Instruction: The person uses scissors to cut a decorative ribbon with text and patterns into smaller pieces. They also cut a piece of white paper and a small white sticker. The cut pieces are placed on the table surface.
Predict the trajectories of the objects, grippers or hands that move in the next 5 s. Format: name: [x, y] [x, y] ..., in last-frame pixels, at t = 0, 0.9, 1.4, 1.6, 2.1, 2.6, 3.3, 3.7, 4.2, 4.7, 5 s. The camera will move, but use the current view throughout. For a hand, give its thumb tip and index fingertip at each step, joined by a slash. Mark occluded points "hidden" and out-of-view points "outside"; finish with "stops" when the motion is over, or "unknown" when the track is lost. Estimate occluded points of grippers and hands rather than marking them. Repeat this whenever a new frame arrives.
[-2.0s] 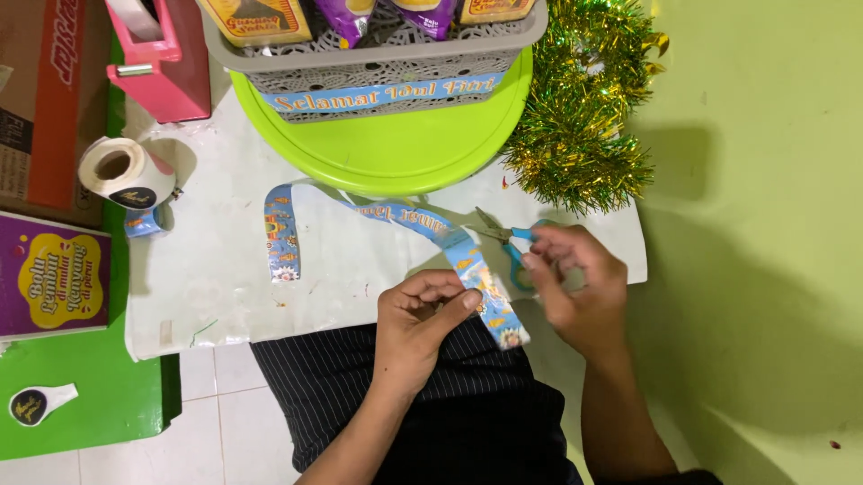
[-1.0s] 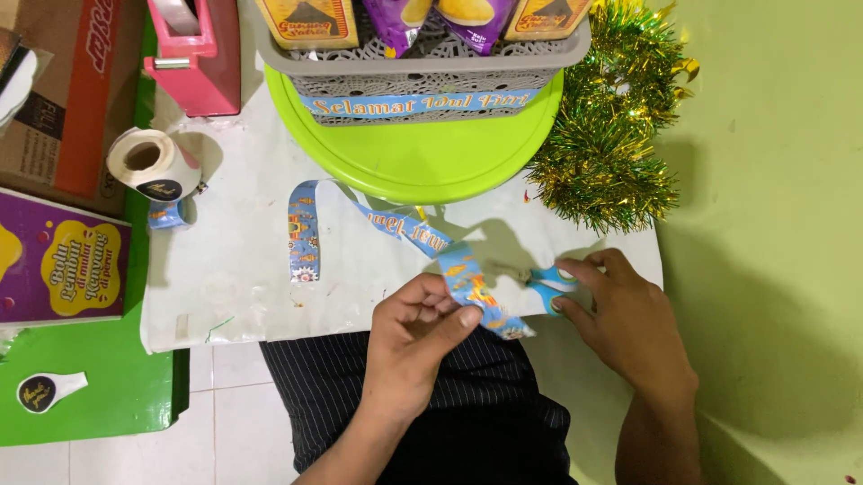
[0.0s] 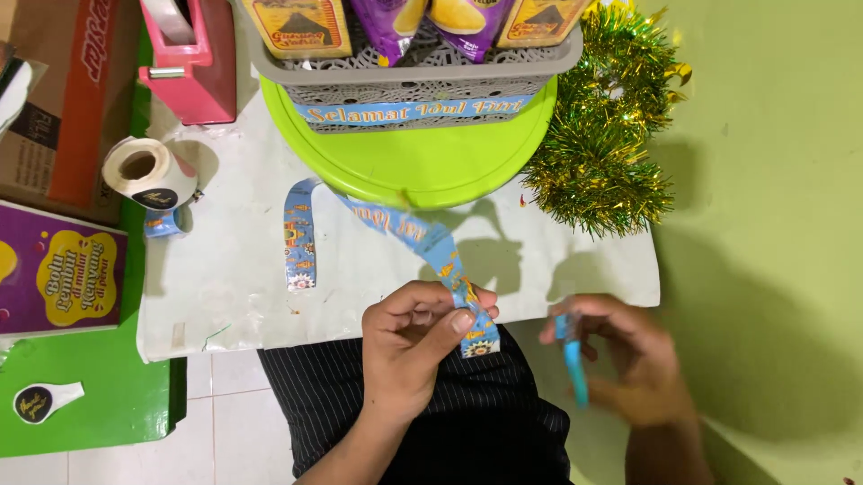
blue-handled scissors: [570, 348] [511, 335] [516, 335] [519, 336] [521, 337] [525, 335] [585, 309] [571, 308] [547, 386] [554, 386] [554, 388]
long blue printed ribbon: [402, 226] [401, 233] [407, 228] [410, 228] [413, 229] [414, 227] [422, 224] [415, 219] [413, 222] [419, 229] [421, 231]
left hand: [470, 316]/[461, 309] [459, 323]/[458, 307] [463, 323]/[461, 317] [467, 326]/[465, 314] [470, 331]/[473, 320] [472, 327]/[473, 322] [486, 320]/[489, 312] [475, 313]/[476, 304] [472, 320]/[476, 311] [481, 325]/[484, 322] [480, 330]/[486, 325]
right hand: [564, 374]/[569, 314] [517, 358]/[542, 309] [522, 355]/[541, 318] [524, 357]/[545, 315] [523, 361]/[547, 316] [533, 353]/[547, 319] [567, 361]/[556, 286] [536, 334]/[537, 292] [577, 442]/[541, 358] [602, 426]/[518, 407] [601, 429]/[519, 410]

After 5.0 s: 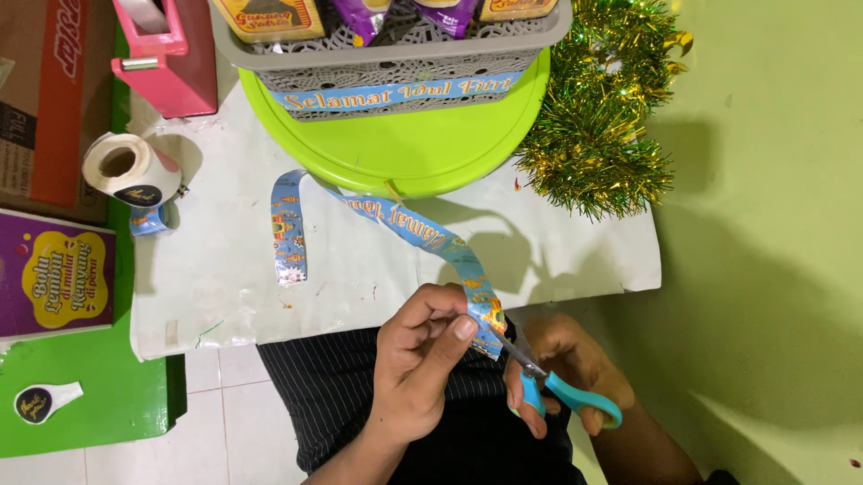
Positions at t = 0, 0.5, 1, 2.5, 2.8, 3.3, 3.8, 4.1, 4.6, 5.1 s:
blue-handled scissors: [546, 380] [536, 380] [535, 384] [518, 336] [519, 335] [522, 335] [525, 331] [590, 337] [516, 344] [513, 350]
left hand: [468, 324]/[475, 317] [478, 332]/[481, 327] [483, 342]/[489, 338] [477, 329]/[480, 318] [478, 328]/[483, 321] [481, 328]/[487, 324] [486, 330]/[490, 322] [475, 318]/[481, 309] [468, 310]/[460, 293] [475, 319]/[471, 306]
right hand: [593, 422]/[512, 402] [581, 418]/[512, 411] [584, 420]/[516, 418] [517, 338]/[531, 310] [518, 343]/[532, 312] [519, 338]/[534, 309] [525, 334]/[537, 307] [554, 385]/[567, 303] [497, 369]/[521, 309] [493, 379]/[508, 324]

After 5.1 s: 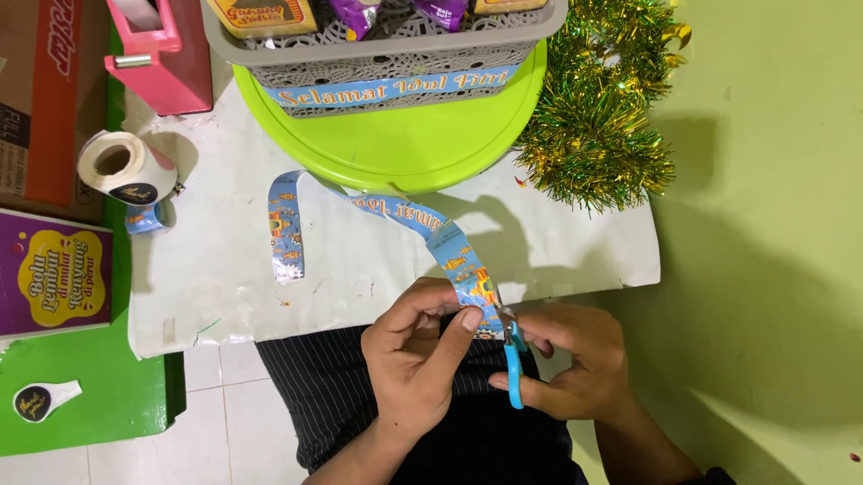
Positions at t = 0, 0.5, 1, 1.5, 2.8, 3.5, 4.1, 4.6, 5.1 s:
blue-handled scissors: [511, 345] [514, 345] [547, 327] [557, 289] [533, 275] [519, 299] [517, 309] [536, 289] [548, 287]
left hand: [472, 314]/[468, 301] [475, 311]/[471, 301] [477, 312]/[473, 299] [496, 319]/[485, 291] [494, 314]/[476, 298] [479, 297]/[469, 306] [480, 300]/[476, 291] [476, 284]/[467, 280] [446, 277]/[426, 287]
right hand: [491, 375]/[506, 320] [495, 379]/[510, 325] [537, 377]/[523, 309] [506, 315]/[530, 277] [501, 303]/[506, 268] [481, 331]/[502, 295] [482, 332]/[509, 298] [504, 325]/[520, 282] [522, 333]/[525, 294]

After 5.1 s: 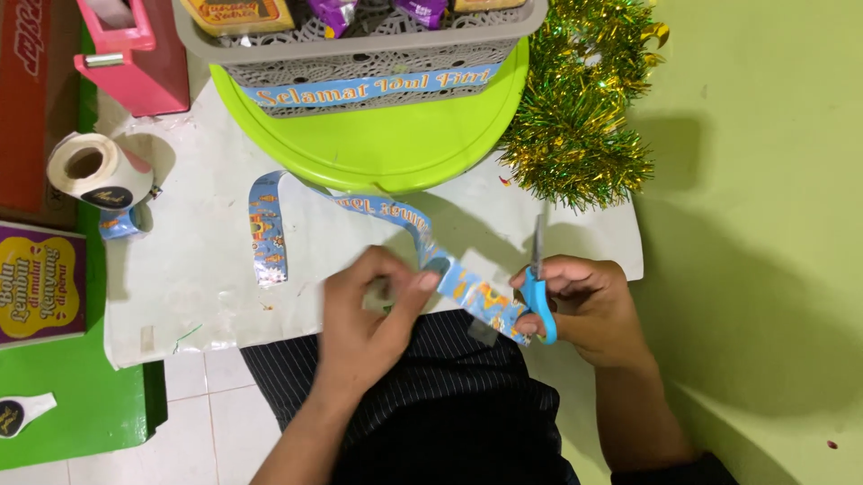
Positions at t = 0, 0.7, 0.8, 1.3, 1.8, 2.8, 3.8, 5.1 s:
blue-handled scissors: [537, 286] [681, 231] [538, 293] [487, 302] [483, 297] [484, 300] [550, 261] [509, 281]
long blue printed ribbon: [399, 216] [370, 205] [372, 207] [383, 208] [379, 208] [388, 208] [398, 206] [441, 254]
left hand: [435, 277]/[414, 288] [484, 234]/[477, 229] [465, 228]/[458, 221] [459, 246]/[450, 244] [470, 254]/[446, 255] [477, 268]/[456, 265] [503, 303]/[492, 278] [441, 196]/[442, 185]
right hand: [511, 332]/[515, 293] [645, 290]/[642, 236] [518, 340]/[523, 278] [463, 338]/[469, 279] [458, 335]/[466, 286] [458, 341]/[470, 292] [521, 300]/[520, 248] [481, 320]/[491, 278]

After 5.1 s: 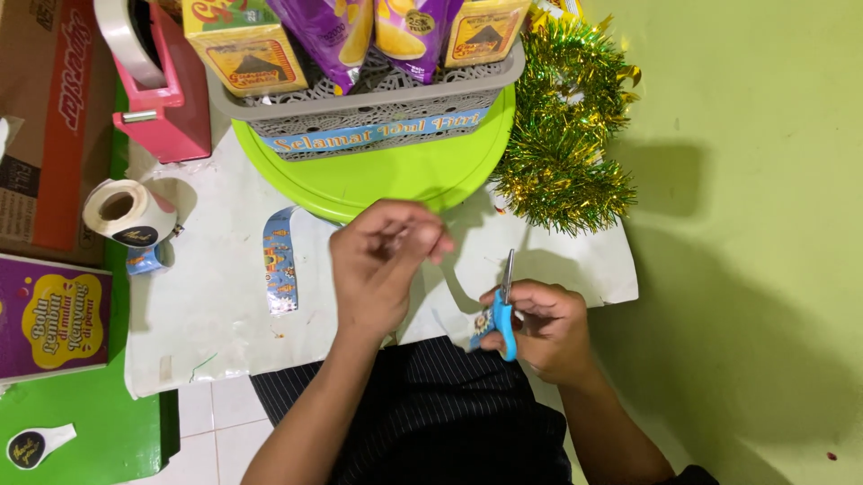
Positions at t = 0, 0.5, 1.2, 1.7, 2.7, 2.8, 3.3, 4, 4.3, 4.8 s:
blue-handled scissors: [503, 306] [471, 390] [475, 392] [497, 362] [539, 313] [554, 310] [578, 315] [564, 335] [543, 277] [446, 259]
long blue printed ribbon: [438, 283] [410, 243] [414, 250] [383, 239] [404, 241] [406, 243] [400, 257] [403, 276] [387, 283] [370, 297]
left hand: [435, 230]/[436, 220] [539, 252]/[510, 248] [474, 271]/[492, 258] [438, 280]/[440, 282] [391, 346]/[388, 342] [400, 342]/[396, 330] [442, 402]/[452, 390] [381, 267]/[386, 269] [377, 296]/[381, 312] [383, 329]/[384, 316]
right hand: [478, 344]/[486, 304] [440, 398]/[463, 366] [445, 398]/[463, 367] [466, 384]/[480, 343] [504, 334]/[529, 302] [523, 340]/[539, 314] [570, 355]/[555, 313] [540, 366]/[553, 333] [554, 305]/[550, 253] [482, 275]/[474, 264]

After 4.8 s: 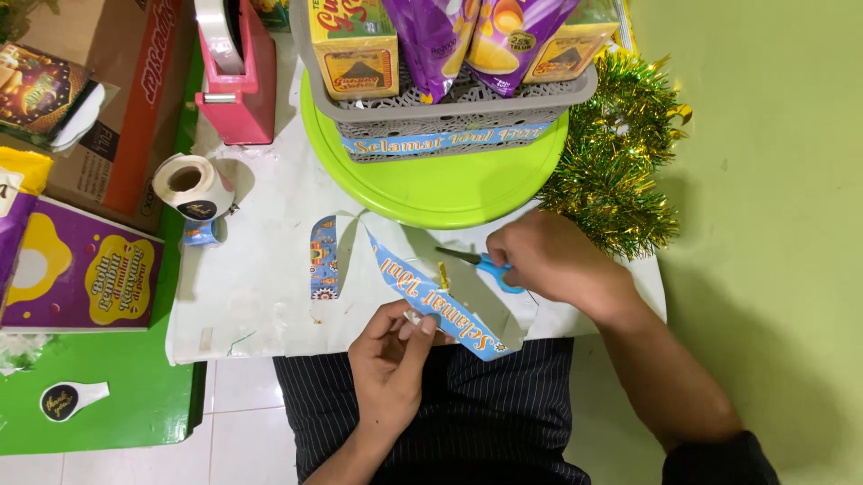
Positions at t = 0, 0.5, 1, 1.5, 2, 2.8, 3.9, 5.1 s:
blue-handled scissors: [487, 264] [462, 250] stops
long blue printed ribbon: [418, 290] [419, 299] [422, 280] [423, 272] [424, 273] [438, 273] [477, 260] [481, 243]
left hand: [428, 322]/[429, 309] [438, 339]/[437, 320] [416, 328]/[423, 321] [413, 320]/[418, 321] [432, 288]/[431, 285] [408, 269]/[414, 259] [462, 254]/[464, 239] [471, 246]/[467, 232]
right hand: [519, 284]/[513, 272] [441, 304]/[445, 295] [455, 289]/[454, 282] [452, 286]/[450, 279] [456, 269]/[453, 281] [486, 259]/[481, 277] [512, 226]/[499, 229] [519, 236]/[514, 212]

